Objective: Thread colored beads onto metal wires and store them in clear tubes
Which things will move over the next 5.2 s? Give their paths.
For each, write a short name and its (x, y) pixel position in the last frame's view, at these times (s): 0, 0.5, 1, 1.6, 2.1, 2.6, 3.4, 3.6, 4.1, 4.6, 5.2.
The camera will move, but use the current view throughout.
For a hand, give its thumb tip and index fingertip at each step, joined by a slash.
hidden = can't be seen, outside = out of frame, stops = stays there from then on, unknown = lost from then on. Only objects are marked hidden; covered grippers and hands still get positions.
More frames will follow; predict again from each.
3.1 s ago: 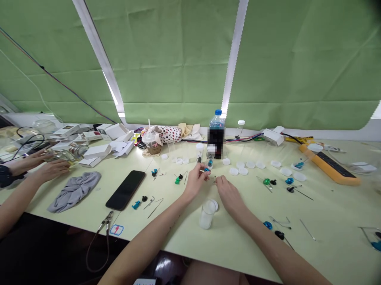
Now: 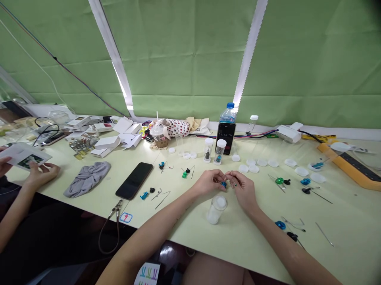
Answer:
blue bead with thin stem: (224, 184) (224, 184) (224, 185) (222, 182) (219, 178) stops
left hand: (226, 191)/(226, 182) (226, 192)/(225, 182) (227, 193)/(225, 182) (226, 188)/(224, 183) (224, 186)/(221, 179) (226, 189)/(222, 178) (226, 188)/(222, 177) (228, 186)/(225, 165) (227, 181)/(227, 175) (206, 160)/(204, 153) (215, 182)/(223, 176)
right hand: (230, 176)/(226, 177) (229, 176)/(225, 178) (228, 177)/(225, 178) (226, 177)/(222, 177) (233, 177)/(231, 173) (233, 178)/(232, 178) (233, 175)/(233, 177) (235, 174)/(234, 172) (229, 184)/(224, 182) (230, 184)/(227, 187) (232, 183)/(227, 185)

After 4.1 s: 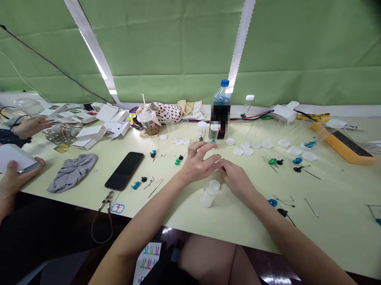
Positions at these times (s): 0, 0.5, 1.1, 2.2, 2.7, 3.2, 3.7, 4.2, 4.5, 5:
thin metal wire: (220, 165) (218, 165) (218, 164) (223, 166) (225, 170) stops
left hand: (220, 165)/(220, 159) (197, 144)/(196, 138) (208, 167)/(216, 161) (215, 170)/(214, 164) (220, 170)/(215, 164) (222, 168)/(215, 164) (220, 169)/(215, 163) stops
right hand: (222, 168)/(217, 167) (223, 168)/(220, 172) (225, 168)/(221, 169) (236, 170)/(229, 170) (233, 170)/(229, 173) (234, 172)/(232, 177) (233, 170)/(231, 175) (231, 169)/(228, 173) stops

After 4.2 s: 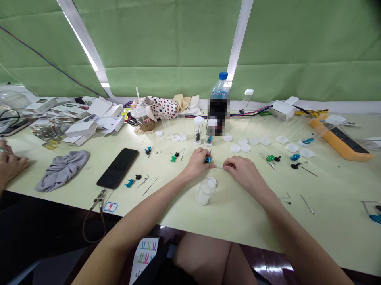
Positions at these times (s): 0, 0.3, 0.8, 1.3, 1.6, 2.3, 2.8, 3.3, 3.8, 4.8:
left hand: (215, 167)/(212, 160) (216, 166)/(212, 160) (215, 166)/(211, 160) (215, 166)/(211, 160) (215, 166)/(211, 160) (214, 169)/(214, 162) (215, 166)/(212, 162) (216, 166)/(213, 164) (215, 164)/(217, 162) (217, 159)/(217, 162)
right hand: (228, 166)/(225, 170) (227, 166)/(224, 170) (227, 166)/(224, 171) (226, 168)/(224, 172) (225, 168)/(224, 172) (225, 166)/(224, 169) (221, 165)/(221, 169) (222, 164)/(221, 168) (225, 164)/(221, 166) (221, 161)/(220, 165)

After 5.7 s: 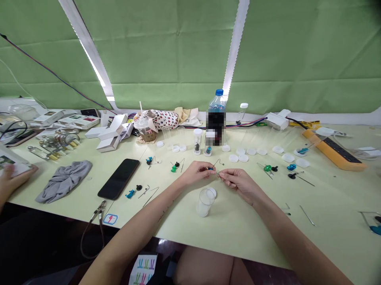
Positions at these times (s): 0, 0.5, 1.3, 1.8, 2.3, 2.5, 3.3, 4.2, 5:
thin metal wire: (218, 174) (215, 169) (218, 168) (218, 169) (218, 170) (219, 170) (220, 172) (215, 167) (218, 169)
left hand: (217, 173)/(216, 175) (214, 167)/(215, 171) (217, 174)/(214, 169) (216, 174)/(216, 169) (217, 176)/(216, 172) (218, 177)/(215, 173) (221, 181)/(219, 176) (213, 167)/(214, 169) (216, 170)/(216, 170)
right hand: (220, 174)/(220, 179) (221, 171)/(215, 169) (229, 172)/(221, 171) (227, 174)/(221, 172) (230, 174)/(222, 173) (230, 172)/(224, 174) (225, 171)/(223, 175) (218, 174)/(215, 168) (225, 173)/(217, 172)

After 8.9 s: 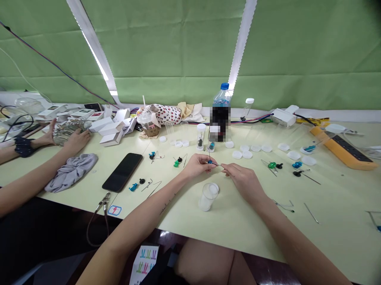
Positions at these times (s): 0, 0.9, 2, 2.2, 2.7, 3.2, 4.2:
right hand: (230, 172)/(220, 168) (230, 170)/(221, 164) (223, 168)/(220, 172) (223, 167)/(220, 171) (232, 170)/(223, 167) (224, 168)/(221, 170) (226, 170)/(220, 171)

